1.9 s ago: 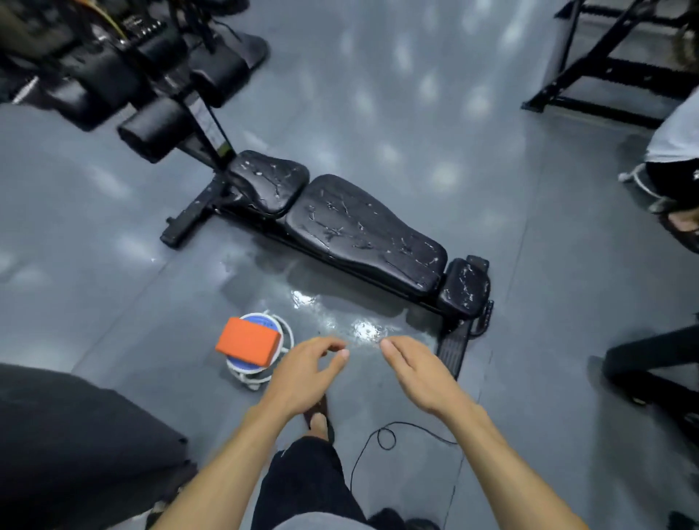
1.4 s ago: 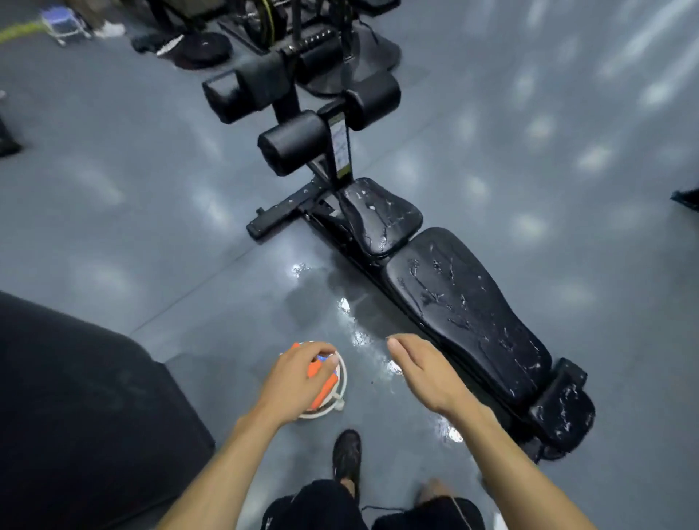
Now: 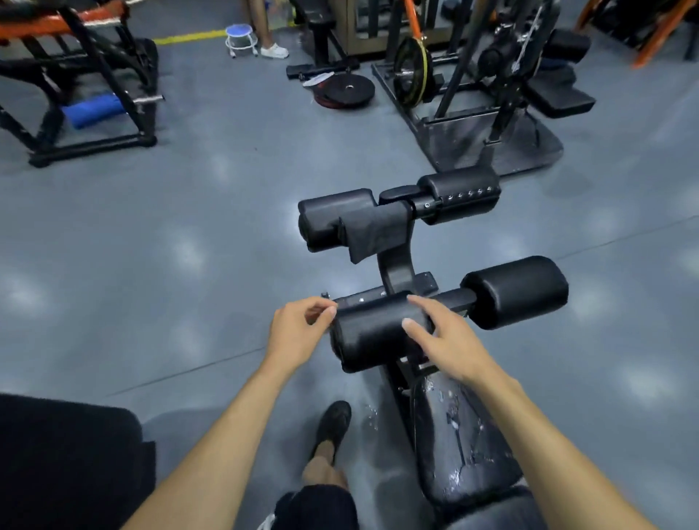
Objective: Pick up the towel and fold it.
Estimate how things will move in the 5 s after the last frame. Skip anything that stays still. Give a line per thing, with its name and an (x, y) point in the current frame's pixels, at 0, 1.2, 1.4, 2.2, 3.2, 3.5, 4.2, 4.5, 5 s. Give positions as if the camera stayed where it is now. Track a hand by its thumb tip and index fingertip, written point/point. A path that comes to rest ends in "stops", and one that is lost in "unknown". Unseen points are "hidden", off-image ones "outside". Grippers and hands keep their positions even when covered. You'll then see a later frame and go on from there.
dark gray towel with yellow lining: (375, 229) (404, 328) (464, 392) (483, 438) (407, 468) (408, 493) (472, 480) (474, 481) (429, 504)
left hand: (331, 314)/(337, 315) (393, 297)/(400, 298) (444, 372)/(452, 380) (479, 421)/(487, 425) (401, 458)/(408, 455) (390, 469)/(394, 473) (454, 467)/(458, 455) (462, 478)/(460, 466) (422, 492)/(421, 480)
right hand: (406, 320)/(408, 295) (439, 325)/(430, 325) (506, 409)/(498, 402) (520, 455)/(497, 432) (422, 491)/(431, 473) (426, 515)/(446, 504) (495, 511)/(516, 502) (505, 510)/(512, 496) outside/(458, 524)

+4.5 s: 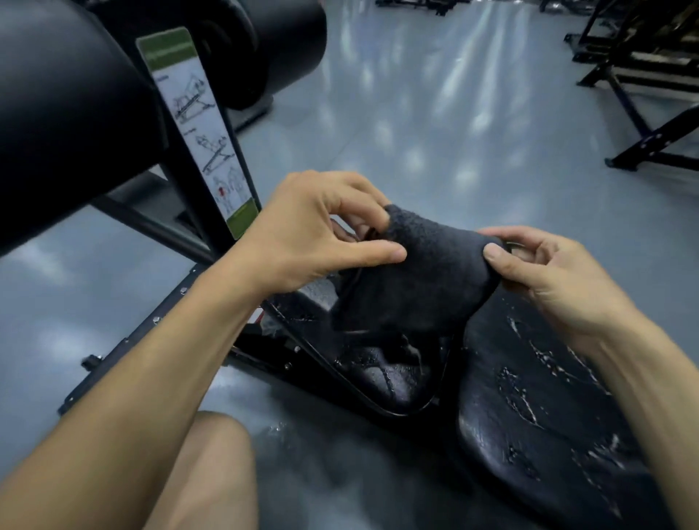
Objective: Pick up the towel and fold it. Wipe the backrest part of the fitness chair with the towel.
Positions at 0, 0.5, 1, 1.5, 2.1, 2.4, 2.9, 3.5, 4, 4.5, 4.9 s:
dark gray towel with yellow lining: (424, 275) (401, 392) outside (407, 455) (486, 314) (428, 326) (407, 335) (376, 341) (424, 343) (416, 311) (423, 304)
left hand: (402, 252)/(382, 243) (362, 340)/(344, 329) (350, 406)/(354, 411) (353, 350)/(357, 355) (341, 268)/(345, 276) (332, 269)/(334, 276) (327, 271)/(330, 278) (315, 264)/(318, 274) (278, 247)/(283, 256) (299, 251)/(304, 261) (317, 247)/(322, 255)
right hand: (489, 254)/(476, 238) (466, 395)/(468, 342) outside/(386, 497) (457, 476)/(417, 432) (511, 282)/(487, 283) (394, 333)/(428, 302) (358, 345)/(398, 309) (344, 374)/(374, 322) (396, 352)/(435, 319) (390, 316)/(425, 286) (403, 313)/(432, 281)

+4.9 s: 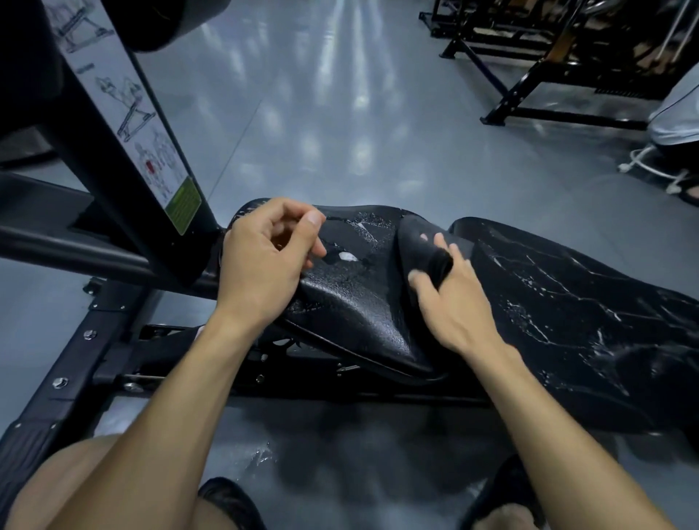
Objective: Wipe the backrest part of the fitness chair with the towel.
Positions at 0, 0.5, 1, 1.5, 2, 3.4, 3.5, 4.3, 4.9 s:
dark gray towel with yellow lining: (428, 257) (425, 300) (423, 275) (390, 225) (358, 224) (410, 282) (403, 311) (298, 289) (243, 248)
left hand: (313, 212)/(319, 223) (316, 206)/(320, 217) (287, 198)/(292, 211) (255, 198)/(263, 211) (260, 194)/(271, 205) (212, 316)/(235, 322) (204, 326)/(237, 330) (178, 282)/(203, 271) (136, 266)/(165, 255)
right hand: (412, 271)/(427, 232) (385, 343)/(408, 272) (396, 306)/(405, 251) (387, 256)/(373, 216) (367, 259)/(345, 217) (383, 311)/(396, 253) (375, 354)/(378, 281) (232, 350)/(281, 259) (184, 302)/(215, 222)

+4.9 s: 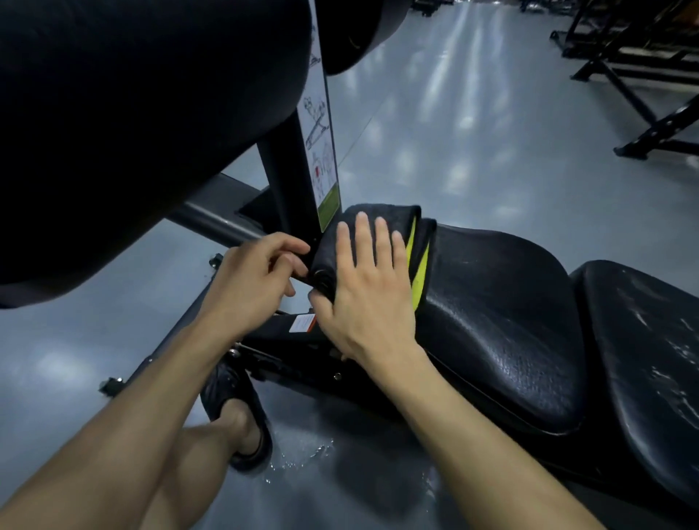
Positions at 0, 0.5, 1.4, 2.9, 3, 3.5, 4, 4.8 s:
dark gray towel with yellow lining: (374, 254) (382, 250) (408, 203) (355, 204) (355, 207) (365, 210) (352, 217) (464, 177)
left hand: (287, 254)/(311, 248) (299, 246)/(324, 237) (289, 238)/(314, 235) (270, 227)/(298, 221) (268, 226)/(296, 222) (252, 226)/(278, 224) (228, 231)/(252, 228) (248, 236)/(275, 230)
right hand: (316, 292)/(353, 226) (339, 297)/(363, 230) (396, 207)/(395, 225) (345, 202)/(370, 212) (342, 207)/(372, 218) (332, 225)/(360, 236) (331, 214)/(352, 241) (479, 134)/(462, 161)

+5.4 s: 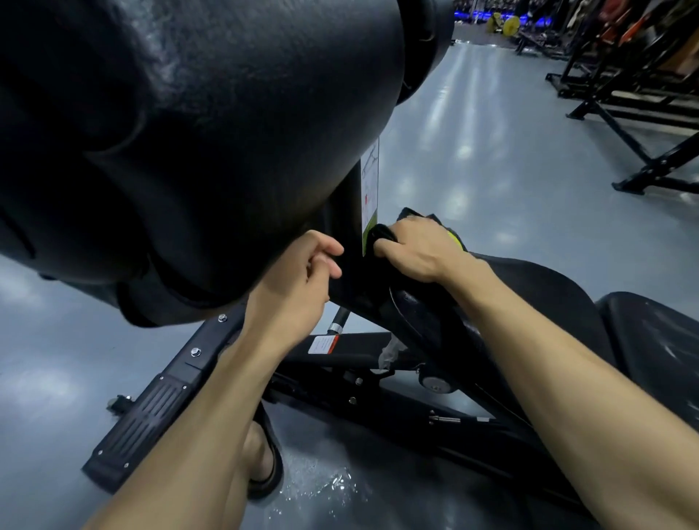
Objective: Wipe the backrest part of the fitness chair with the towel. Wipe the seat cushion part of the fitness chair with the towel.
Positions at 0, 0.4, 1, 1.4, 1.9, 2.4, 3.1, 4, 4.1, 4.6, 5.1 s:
dark gray towel with yellow lining: (406, 235) (415, 243) (435, 306) (621, 389) (579, 279) (464, 264) (477, 362) (614, 383) (627, 408) outside outside
left hand: (316, 255)/(342, 251) (313, 260)/(341, 257) (331, 291)/(358, 290) (391, 307)/(423, 313) (410, 279)/(427, 270) (398, 237)/(414, 235) (366, 254)/(387, 254) (479, 309)/(501, 314) (512, 338)/(528, 340) (541, 407)/(533, 359) (674, 452)/(680, 451)
right hand: (377, 242)/(405, 254) (371, 260)/(398, 273) (408, 339)/(383, 307) (578, 416)/(571, 358) (556, 271)/(552, 271) (430, 293)/(415, 254) (440, 436)/(419, 356) (551, 387)/(558, 329) (568, 440)/(568, 367) outside outside

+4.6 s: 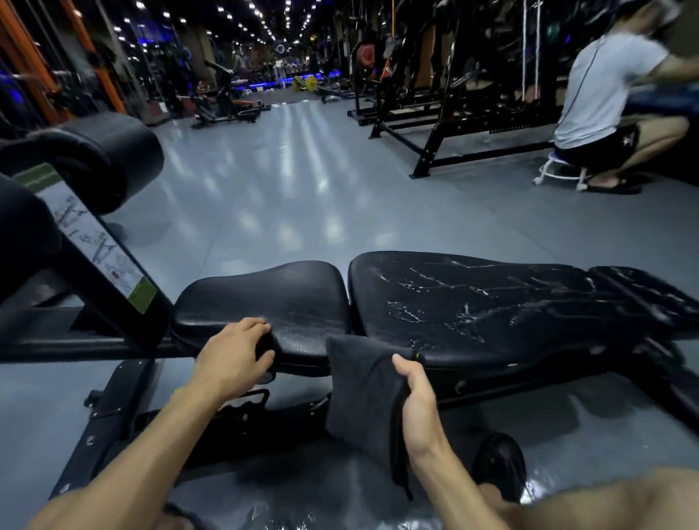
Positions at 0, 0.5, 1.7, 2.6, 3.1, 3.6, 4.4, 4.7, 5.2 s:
dark gray towel with yellow lining: (368, 399) (533, 382) (429, 334) (413, 310) (413, 326) (394, 315) (379, 292) (374, 261) (380, 249)
left hand: (273, 348)/(270, 322) (336, 332)/(348, 330) (345, 306)/(359, 297) (348, 297)/(358, 287) (349, 299)/(359, 288) (343, 300)/(357, 286) (329, 278)/(340, 272) (328, 275)/(340, 269) (323, 268)/(335, 261)
right hand: (387, 357)/(355, 365) (554, 336)/(519, 345) (394, 321)/(398, 304) (403, 306)/(407, 309) (390, 366)/(390, 318) (383, 348)/(365, 314) (366, 321)/(348, 292) (360, 276)/(348, 259) (366, 257)/(361, 245)

